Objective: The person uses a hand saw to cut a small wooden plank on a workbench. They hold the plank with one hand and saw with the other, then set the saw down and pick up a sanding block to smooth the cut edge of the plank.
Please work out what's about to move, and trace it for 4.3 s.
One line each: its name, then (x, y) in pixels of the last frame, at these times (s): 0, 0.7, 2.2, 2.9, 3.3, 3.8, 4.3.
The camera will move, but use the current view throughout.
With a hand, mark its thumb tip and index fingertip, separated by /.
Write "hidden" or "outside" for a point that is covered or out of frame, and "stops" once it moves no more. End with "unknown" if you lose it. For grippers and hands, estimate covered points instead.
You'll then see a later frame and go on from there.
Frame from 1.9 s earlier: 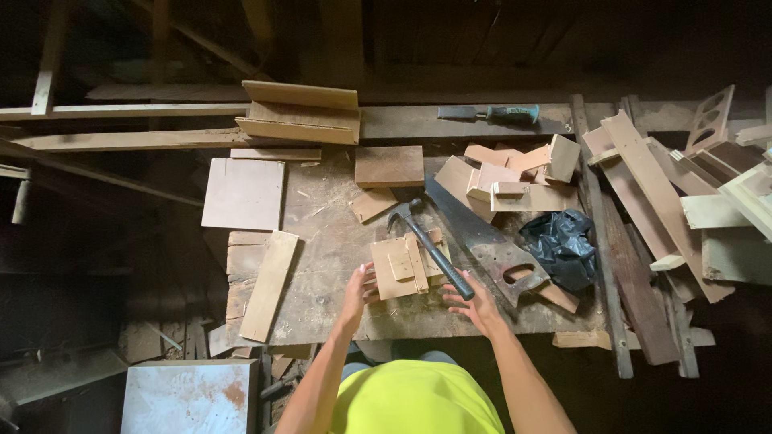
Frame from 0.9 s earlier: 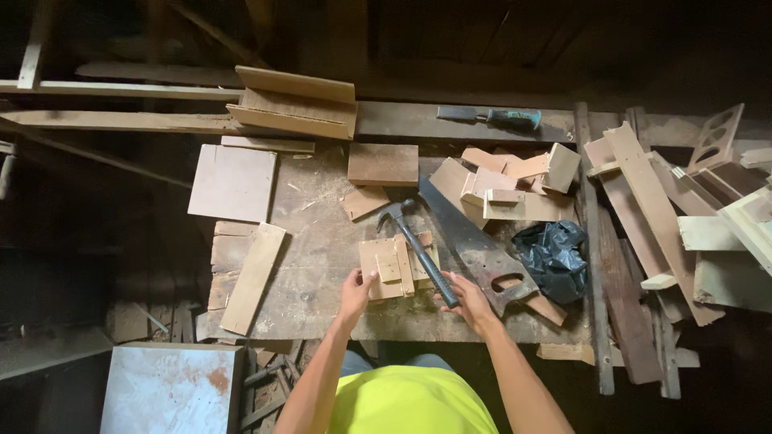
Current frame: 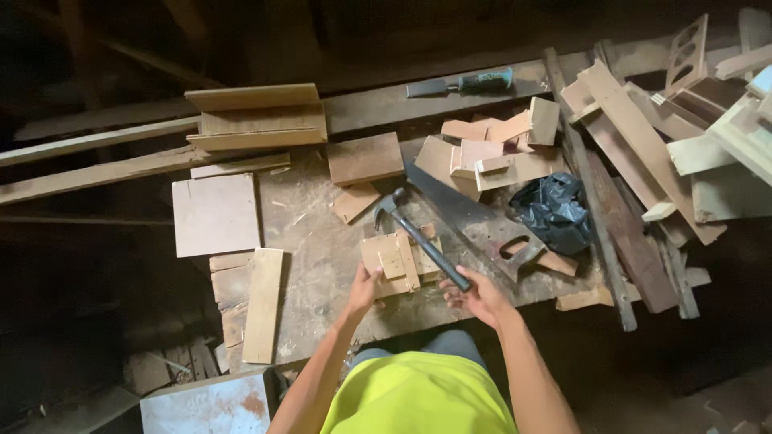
small pale wooden plank: (263, 305) (263, 305) (263, 305) (243, 330) (259, 320) (398, 276) (379, 281)
hand saw: (475, 224) (475, 224) (504, 252) (471, 309) (478, 271) (567, 290) (539, 247)
claw hammer: (421, 239) (435, 209) (445, 278) stops
nailed wooden board assembly: (397, 262) (382, 258) (402, 210) stops
left hand: (380, 266)/(377, 259) (358, 270)/(352, 271) (303, 306)/(296, 303) (304, 319)/(264, 317) (342, 307)/(314, 296) (448, 297)/(425, 267) (420, 299)/(396, 277)
right hand: (461, 267)/(449, 270) (455, 255)/(451, 247) (529, 265)/(546, 268) (547, 312)/(530, 324) (524, 259)/(545, 302) (633, 286)/(635, 288) (600, 305)/(601, 306)

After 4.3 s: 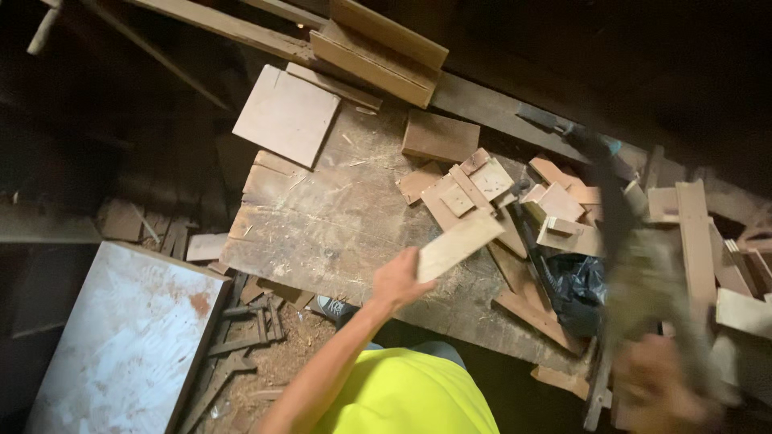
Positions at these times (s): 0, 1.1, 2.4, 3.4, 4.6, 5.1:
small pale wooden plank: (456, 247) (308, 272) (324, 275) (338, 277) (326, 287) (326, 282)
hand saw: (639, 277) (324, 292) (346, 301) (347, 307) (352, 313) (355, 314)
left hand: (436, 283)/(417, 254) (312, 297)/(310, 300) (331, 300)/(328, 303) (338, 302)/(334, 304) (351, 312)/(340, 315) (347, 307)/(335, 311)
right hand: (658, 340)/(651, 342) (359, 309)/(376, 316) (395, 314)/(383, 301) (383, 317)/(390, 305) (386, 317)/(393, 318) (404, 328)/(400, 313)

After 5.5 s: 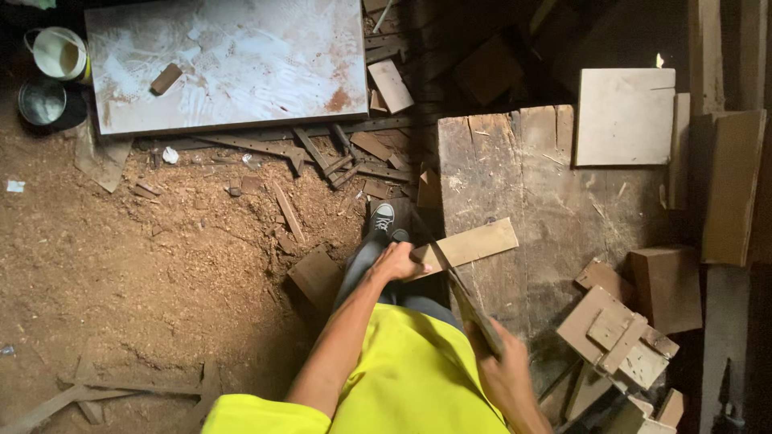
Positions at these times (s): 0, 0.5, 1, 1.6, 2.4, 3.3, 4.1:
hand saw: (456, 283) (450, 284) (465, 316) (480, 334) (457, 304) (431, 268) (465, 308)
right hand: (472, 338)/(471, 331) (475, 350)/(471, 324) (480, 370)/(483, 361) (497, 395)/(498, 377) (479, 355)/(471, 340) (438, 312)/(435, 297) (483, 357)/(476, 338)

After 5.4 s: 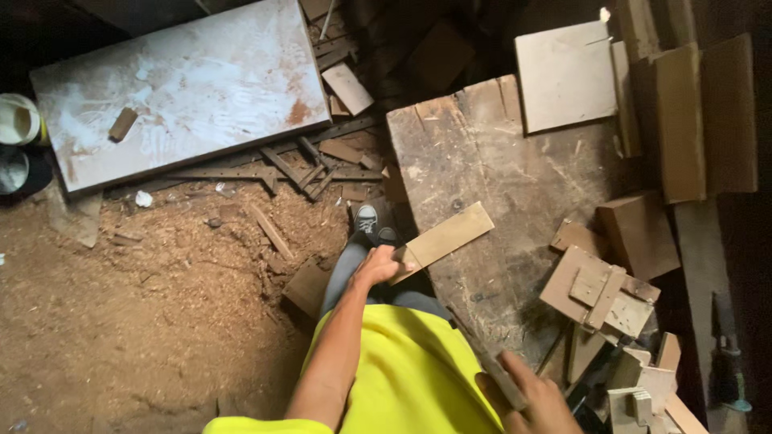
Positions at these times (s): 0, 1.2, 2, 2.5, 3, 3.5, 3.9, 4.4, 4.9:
hand saw: (470, 340) (457, 326) (454, 327) (474, 341) (431, 290) (404, 264) (431, 294) (478, 343) (429, 295)
left hand: (411, 267)/(399, 257) (408, 265)/(395, 255) (409, 264)/(393, 257) (407, 263)/(394, 257) (405, 261)/(392, 251) (404, 254)/(392, 240) (409, 259)/(391, 248) (409, 263)/(398, 254) (407, 262)/(390, 249)
right hand: (487, 381)/(484, 356) (488, 383)/(475, 352) (468, 364)/(469, 346) (488, 386)/(481, 381) (447, 341)/(444, 339) (419, 312)/(413, 307) (455, 348)/(458, 350) (489, 388)/(486, 373) (446, 347)/(446, 340)

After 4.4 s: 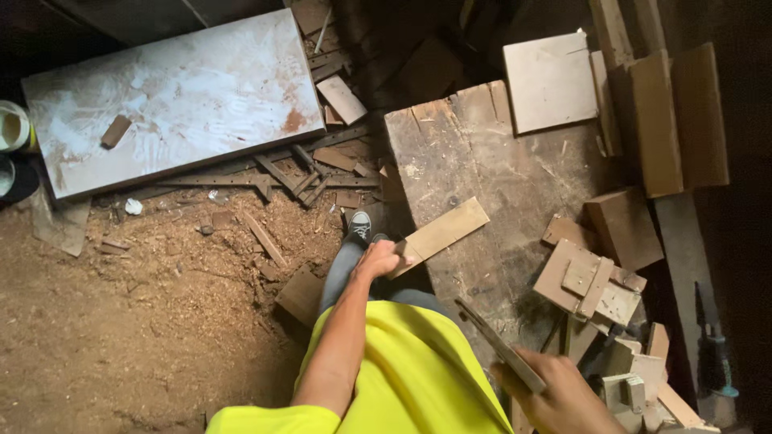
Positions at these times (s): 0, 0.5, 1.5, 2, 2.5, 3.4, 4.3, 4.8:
small pale wooden plank: (437, 236) (437, 231) (436, 230) (467, 237) (461, 223) (448, 217) (426, 241) (438, 247)
hand saw: (485, 330) (436, 284) (532, 261) (530, 241) (537, 249) (515, 265) (444, 303) (453, 309)
left hand: (411, 261)/(399, 254) (409, 260)/(391, 249) (411, 247)/(401, 245) (429, 234)/(404, 249) (433, 255)/(425, 241) (413, 252)/(415, 235) (401, 266)/(398, 264) (410, 266)/(402, 264)
right hand: (498, 373)/(494, 360) (455, 333)/(454, 327) (528, 318)/(533, 319) (522, 327)/(525, 332) (532, 328)/(540, 348) (519, 326)/(526, 337) (465, 360)/(469, 369) (466, 355)/(473, 362)

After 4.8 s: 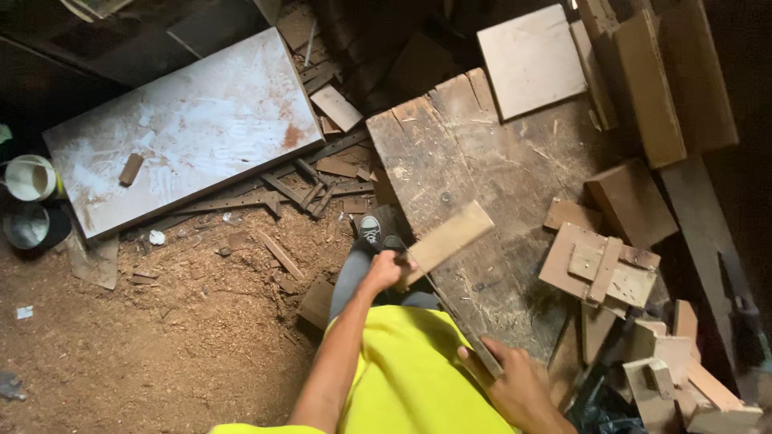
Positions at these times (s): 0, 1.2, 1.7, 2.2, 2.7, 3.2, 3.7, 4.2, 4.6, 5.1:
small pale wooden plank: (443, 244) (445, 241) (446, 242) (458, 258) (441, 245) (440, 243) (438, 241) (437, 243) (444, 245) (443, 239)
hand saw: (449, 306) (419, 277) (434, 298) (418, 291) (419, 282) (418, 287) (429, 300) (434, 301) (412, 275) (414, 266)
right hand: (462, 352)/(474, 358) (433, 310)/(445, 294) (462, 341)/(469, 309) (431, 312)/(439, 289) (435, 305)/(443, 288) (436, 317)/(453, 306) (452, 332)/(465, 322) (459, 333)/(467, 323) (420, 288)/(432, 286) (420, 275)/(440, 265)

